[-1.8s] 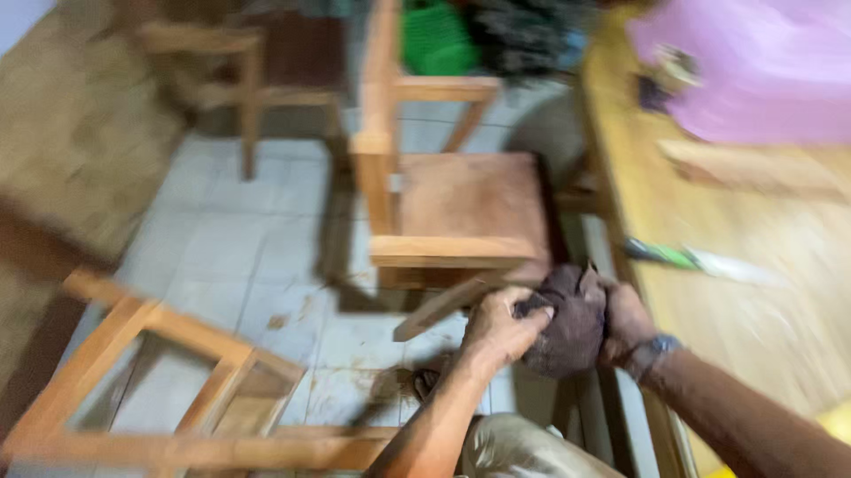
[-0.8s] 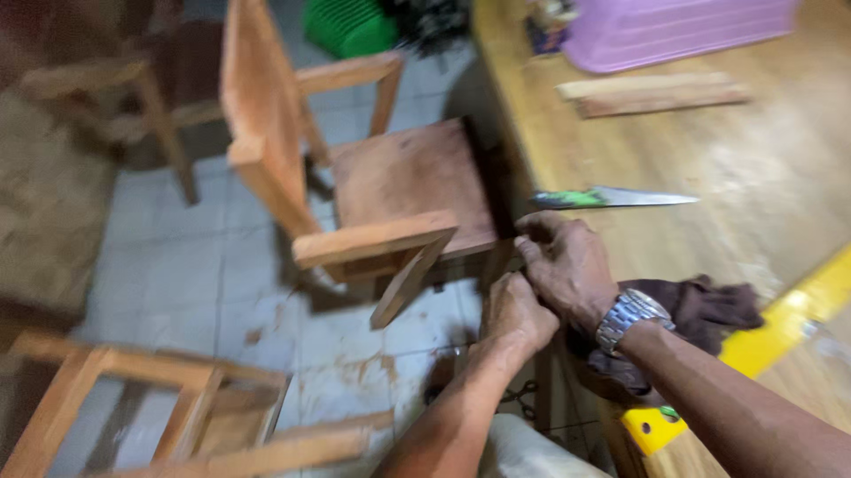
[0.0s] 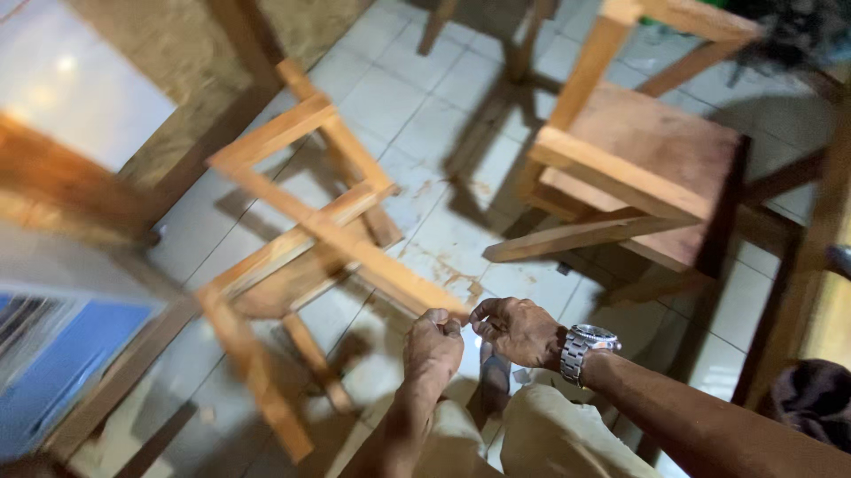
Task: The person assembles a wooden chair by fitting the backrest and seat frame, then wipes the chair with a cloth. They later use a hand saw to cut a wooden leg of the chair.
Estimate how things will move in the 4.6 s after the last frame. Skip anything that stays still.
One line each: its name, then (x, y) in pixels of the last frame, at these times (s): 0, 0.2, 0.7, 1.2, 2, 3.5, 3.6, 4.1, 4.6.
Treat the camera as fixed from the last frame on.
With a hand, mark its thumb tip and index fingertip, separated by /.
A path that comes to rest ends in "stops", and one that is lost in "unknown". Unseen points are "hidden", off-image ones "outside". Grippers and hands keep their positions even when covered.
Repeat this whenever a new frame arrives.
light wooden armchair: (308, 239) (308, 239) (308, 239) (308, 239) (308, 239) (308, 239) (308, 239) (308, 239) (369, 171)
left hand: (453, 320)/(444, 314) (428, 306)/(428, 310) (392, 258)/(384, 261) (364, 229)/(361, 235) (304, 205)/(308, 211) (275, 186)/(276, 194) (271, 180)/(272, 189) (281, 140)/(281, 152) (286, 103)/(272, 105)
right hand: (474, 329)/(476, 325) (453, 316)/(451, 316) (428, 280)/(413, 285) (407, 271)/(407, 283) (333, 247)/(337, 264) (301, 252)/(300, 268) (302, 246)/(301, 264) (308, 184)/(297, 203) (315, 148)/(305, 162)

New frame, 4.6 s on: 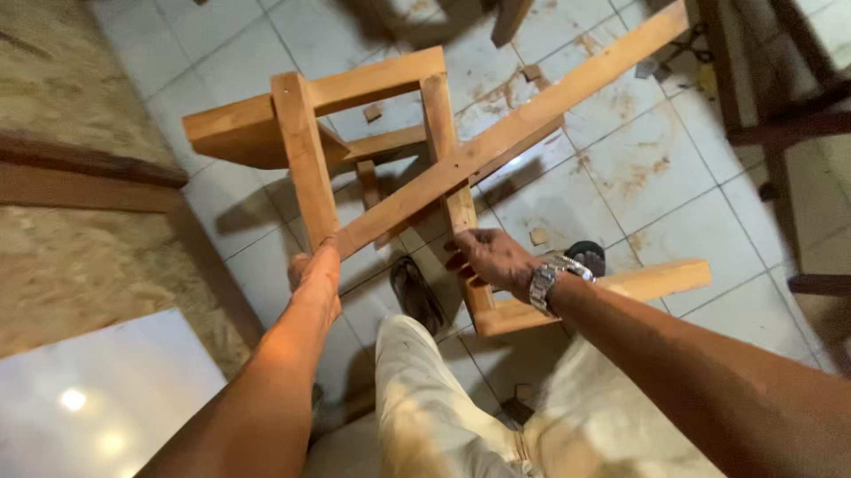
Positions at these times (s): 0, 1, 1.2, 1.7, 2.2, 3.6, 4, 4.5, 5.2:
light wooden armchair: (439, 179) (445, 188) (442, 196) (431, 218) (458, 182) (431, 196) (413, 179) (429, 186) (423, 173)
left hand: (336, 240)/(322, 258) (362, 217)/(358, 223) (362, 217)/(356, 227) (416, 243)/(377, 255) (549, 212)/(479, 220) (180, 65)/outside outside outside outside
right hand: (457, 233)/(449, 253) (477, 257)/(500, 224) (493, 265)/(512, 220) (532, 267)/(529, 234) (573, 226)/(569, 204) (607, 140)/(569, 162) (621, 211)/(582, 186) outside outside

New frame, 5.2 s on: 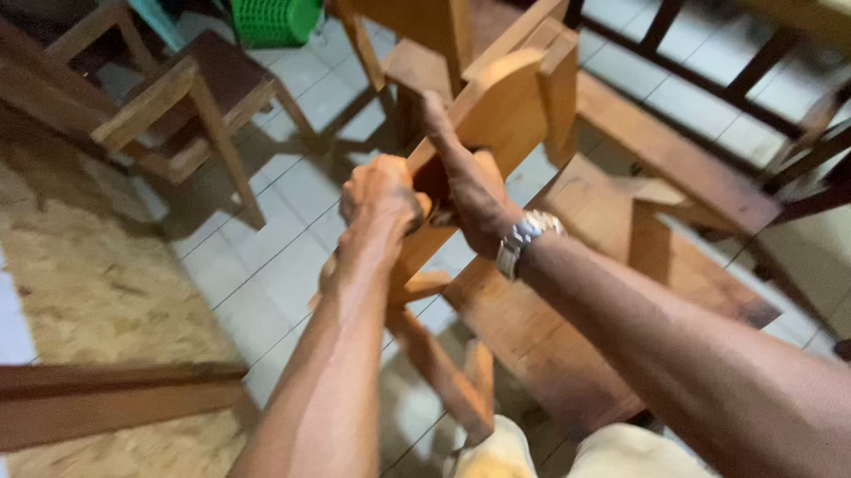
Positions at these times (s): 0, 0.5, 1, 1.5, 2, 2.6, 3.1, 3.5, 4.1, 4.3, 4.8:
light wooden armchair: (539, 292) (525, 291) (537, 303) (511, 302) (375, 359) (276, 356) (293, 309) (282, 295) (287, 289) (278, 289) (211, 265)
left hand: (421, 204)/(403, 184) (424, 189)/(420, 178) (434, 191)/(423, 186) (377, 288)/(370, 279) (279, 386)/(262, 381) (159, 337)/(166, 345) (176, 304)/(156, 288) (177, 291)/(150, 277) (176, 306)/(171, 306) (176, 305)/(163, 306) (140, 302)/(133, 305)
right hand: (432, 112)/(418, 174) (424, 152)/(430, 170) (429, 159)/(435, 174) (375, 238)/(420, 237) (225, 346)/(282, 328) (96, 361)/(187, 307) (181, 341)/(202, 331) (293, 351)/(316, 325) (348, 361)/(369, 366) (305, 323)/(326, 332) (60, 286)/(125, 310)

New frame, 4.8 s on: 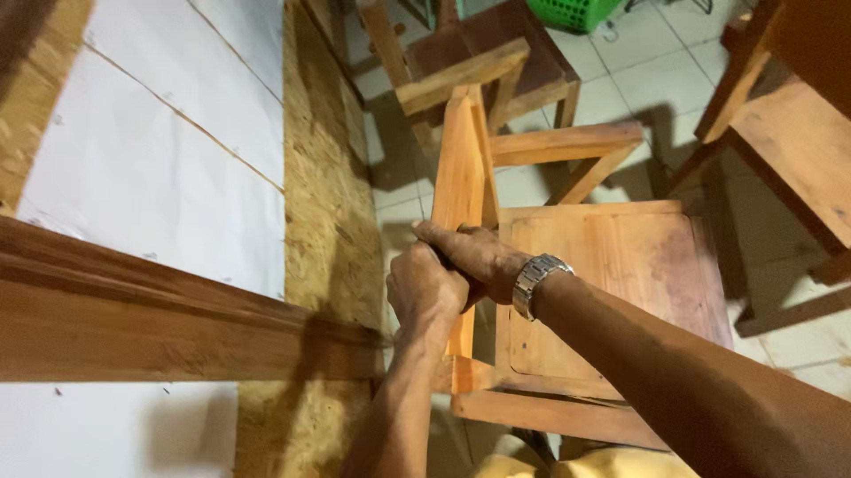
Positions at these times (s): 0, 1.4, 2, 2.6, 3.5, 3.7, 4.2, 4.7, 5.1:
light wooden armchair: (552, 259) (510, 160) (507, 149) (507, 157) (522, 163) (517, 157) (505, 153) stops
left hand: (459, 264)/(443, 260) (390, 152)/(417, 160) (395, 148)/(425, 167) (401, 150)/(431, 149) (407, 163)/(428, 163) (420, 147)/(430, 157) (406, 148)/(398, 155) (415, 165)/(393, 154) (406, 147)/(395, 151)
right hand: (417, 222)/(428, 259) (384, 159)/(408, 154) (388, 151)/(404, 166) (397, 148)/(408, 161) (395, 153)/(416, 145) (405, 133)/(409, 156) (399, 139)/(414, 161) (411, 136)/(410, 158) (415, 135)/(409, 158)

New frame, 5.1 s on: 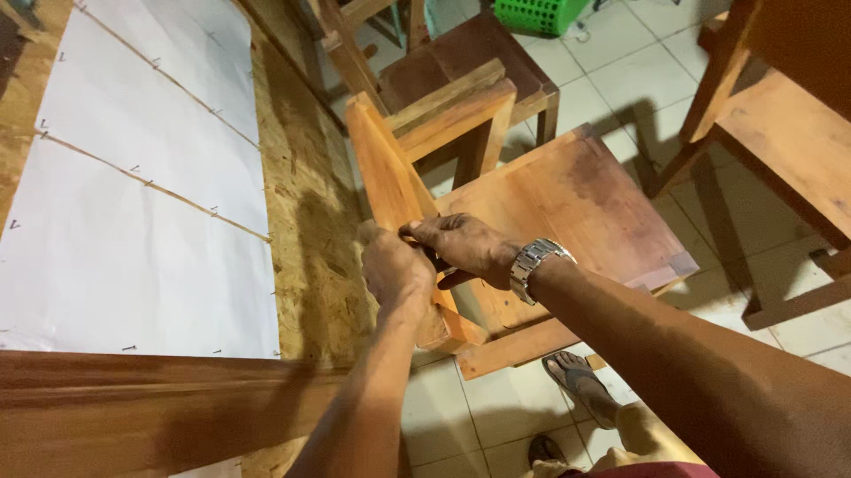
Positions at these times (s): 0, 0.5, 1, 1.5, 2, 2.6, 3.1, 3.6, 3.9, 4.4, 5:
light wooden armchair: (505, 226) (502, 227) (500, 233) (499, 233) (498, 235) (501, 241) (513, 246) (513, 243) (506, 236) stops
left hand: (402, 233)/(390, 235) (370, 217)/(398, 221) (385, 231)/(388, 228) (414, 268)/(395, 261) (434, 283)/(422, 287) (444, 302)/(445, 308) (451, 304)/(453, 321) (445, 296)/(435, 304) (442, 294)/(438, 311) (442, 294)/(440, 306) (438, 284)/(432, 294)
right hand: (409, 226)/(405, 241) (411, 219)/(400, 249) (420, 219)/(396, 244) (430, 244)/(410, 267) (444, 335)/(438, 275) (443, 355)/(433, 300) (450, 368)/(442, 317) (447, 364)/(444, 304) (444, 356)/(442, 311) (446, 347)/(457, 307) (454, 344)/(455, 303)

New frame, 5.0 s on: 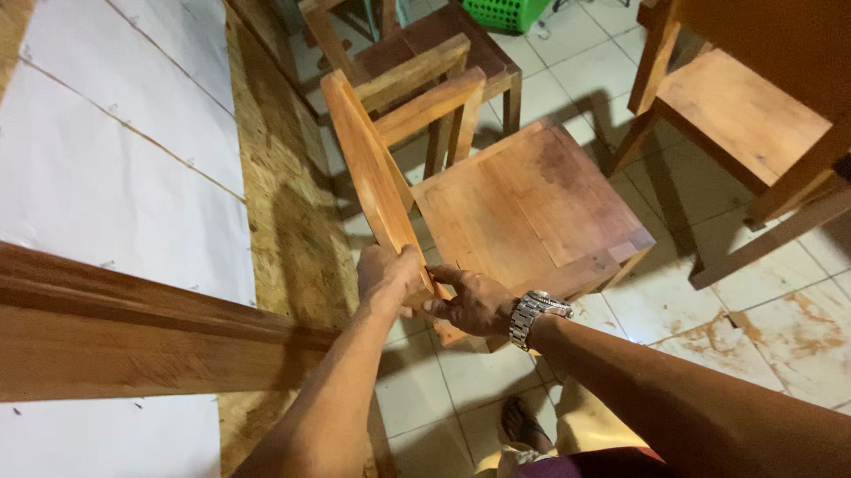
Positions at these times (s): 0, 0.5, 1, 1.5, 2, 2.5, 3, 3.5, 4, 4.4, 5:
left hand: (412, 249)/(406, 262) (412, 235)/(405, 267) (402, 254)/(397, 267) (396, 249)/(383, 257) (381, 230)/(370, 247) (378, 241)/(367, 262) (404, 251)/(363, 260) (453, 276)/(423, 263) (489, 269)/(488, 270) (563, 247)/(563, 254) (644, 240)/(644, 251)
right hand: (425, 308)/(429, 272) (425, 316)/(428, 273) (431, 315)/(423, 287) (450, 319)/(448, 302) (456, 324)/(448, 314) (462, 313)/(458, 304) (453, 309)/(450, 306) (484, 266)/(482, 261) (585, 234)/(571, 237) (658, 255)/(637, 265) (709, 269)/(685, 274)

